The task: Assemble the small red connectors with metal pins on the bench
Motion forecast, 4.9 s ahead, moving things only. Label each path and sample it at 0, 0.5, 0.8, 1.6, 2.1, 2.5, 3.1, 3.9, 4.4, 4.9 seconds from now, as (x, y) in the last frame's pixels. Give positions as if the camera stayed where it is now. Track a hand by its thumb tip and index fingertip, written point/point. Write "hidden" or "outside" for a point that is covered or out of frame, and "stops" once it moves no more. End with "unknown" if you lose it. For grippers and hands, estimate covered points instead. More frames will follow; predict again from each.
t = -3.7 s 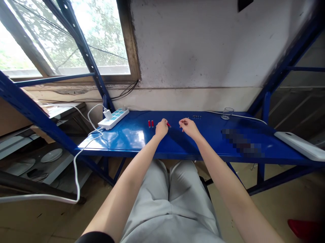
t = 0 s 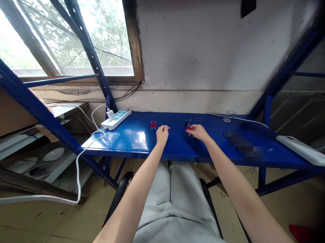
left hand: (167, 126)/(170, 129) (167, 126)/(170, 129) (167, 127)/(170, 130) (167, 127)/(170, 130) (167, 127)/(171, 129) (170, 132)/(168, 122) (165, 129)/(168, 128) (172, 129)/(166, 128) (173, 128)/(170, 130) (166, 126)/(168, 134)
right hand: (186, 131)/(188, 132) (185, 129)/(188, 130) (185, 128)/(187, 129) (189, 131)/(190, 130) (188, 131)/(191, 130) (196, 131)/(197, 134) (187, 129)/(187, 133) (175, 127)/(177, 134) (177, 127)/(178, 134) (174, 129)/(175, 134)

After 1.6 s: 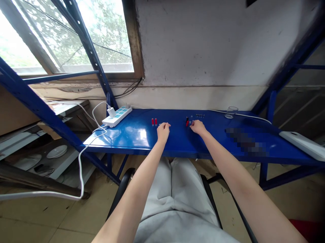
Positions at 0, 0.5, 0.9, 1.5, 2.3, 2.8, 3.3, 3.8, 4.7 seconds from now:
left hand: (167, 123)/(171, 127) (168, 124)/(171, 126) (171, 129)/(169, 119) (166, 126)/(169, 125) (173, 126)/(167, 125) (174, 125)/(171, 127) (167, 122)/(169, 130) (166, 122)/(167, 131) (166, 121)/(166, 130)
right hand: (190, 127)/(191, 127) (189, 127)/(192, 127) (197, 127)/(198, 130) (188, 125)/(188, 130) (176, 123)/(178, 130) (178, 123)/(179, 130) (175, 125)/(176, 131) (174, 127)/(173, 131) (174, 127)/(173, 127)

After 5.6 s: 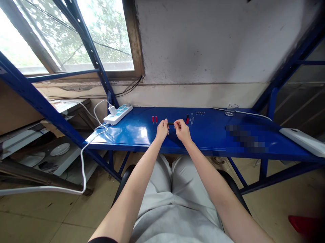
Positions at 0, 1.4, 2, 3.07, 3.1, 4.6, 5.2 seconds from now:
small clear tube: hidden hidden hidden (171, 127) (171, 127) (173, 121) (175, 119)
left hand: (167, 119)/(168, 126) (165, 119)/(165, 126) (165, 119)/(164, 126) (164, 119)/(163, 127) (164, 119)/(163, 127) (169, 120)/(170, 119) (168, 120)/(168, 121)

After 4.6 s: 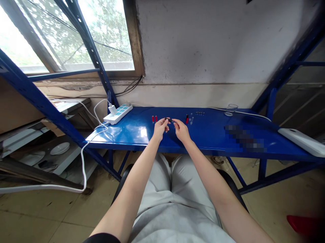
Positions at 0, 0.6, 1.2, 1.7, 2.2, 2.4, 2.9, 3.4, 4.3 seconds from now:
small red connector: (156, 119) (156, 119) (156, 119) (156, 119) (156, 119) (156, 119) hidden hidden (168, 121)
small black connector: (169, 120) (166, 122) (170, 123) (186, 121) stops
small clear tube: (173, 121) (174, 118) (189, 118) (193, 123) stops
left hand: (169, 119)/(170, 119) (168, 120)/(168, 120) (176, 123)/(174, 124) (189, 122)/(187, 123) (189, 124)/(187, 126) (187, 124)/(183, 123) (160, 120)/(154, 111) (158, 118)/(158, 117) (166, 119)/(168, 119)
right hand: (175, 123)/(171, 120) (177, 122)/(175, 121) (186, 121)/(187, 122) (191, 125)/(192, 125) (192, 125)/(193, 126) (192, 124)/(194, 123) (196, 120)/(196, 119) (196, 121)/(195, 120) (173, 117)/(173, 124)

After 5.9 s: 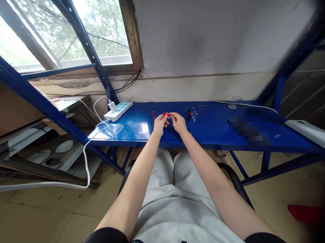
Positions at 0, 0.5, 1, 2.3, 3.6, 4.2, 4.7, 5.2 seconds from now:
small red connector: (166, 115) (160, 114) (165, 115) (188, 119) stops
small red connector: (154, 114) (154, 114) (154, 114) (154, 114) (154, 114) (156, 114) (158, 115) (164, 119)
small clear tube: (171, 115) (172, 112) (178, 109) (196, 120) stops
left hand: (169, 114)/(168, 114) (162, 112)/(163, 115) (166, 113)/(166, 116) (191, 120)/(188, 122) (173, 105)/(172, 102) (160, 111)/(159, 111) (157, 112)/(160, 112) (163, 114)/(166, 115)
right hand: (172, 116)/(168, 114) (175, 114)/(173, 114) (176, 113)/(176, 113) (195, 121)/(196, 122) (202, 116)/(202, 115) (167, 117)/(165, 116) (168, 118)/(167, 117) (166, 118)/(167, 123)

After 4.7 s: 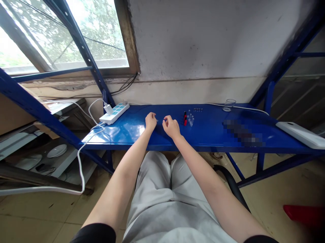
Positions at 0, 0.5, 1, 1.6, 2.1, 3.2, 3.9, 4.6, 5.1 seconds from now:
small red connector: (154, 117) (160, 122) (158, 120) (160, 116) (153, 116) (185, 126) (186, 125) (159, 117) (159, 118)
small clear tube: (157, 121) (159, 121) (162, 121) (164, 118) (162, 118) (192, 127) (192, 127) hidden hidden
left hand: (153, 115)/(157, 115) (159, 117)/(162, 118) (156, 115)/(158, 117) (162, 118)/(162, 115) (157, 116)/(156, 115) (189, 127)/(187, 128) (184, 129)/(189, 123) (157, 116)/(158, 116) (156, 119)/(157, 118)
right hand: (164, 120)/(164, 120) (162, 121)/(163, 126) (162, 121)/(164, 124) (166, 120)/(163, 118) (165, 120)/(163, 120) (192, 127)/(193, 128) (191, 128)/(193, 129) (179, 122)/(179, 122) (165, 124)/(166, 124)

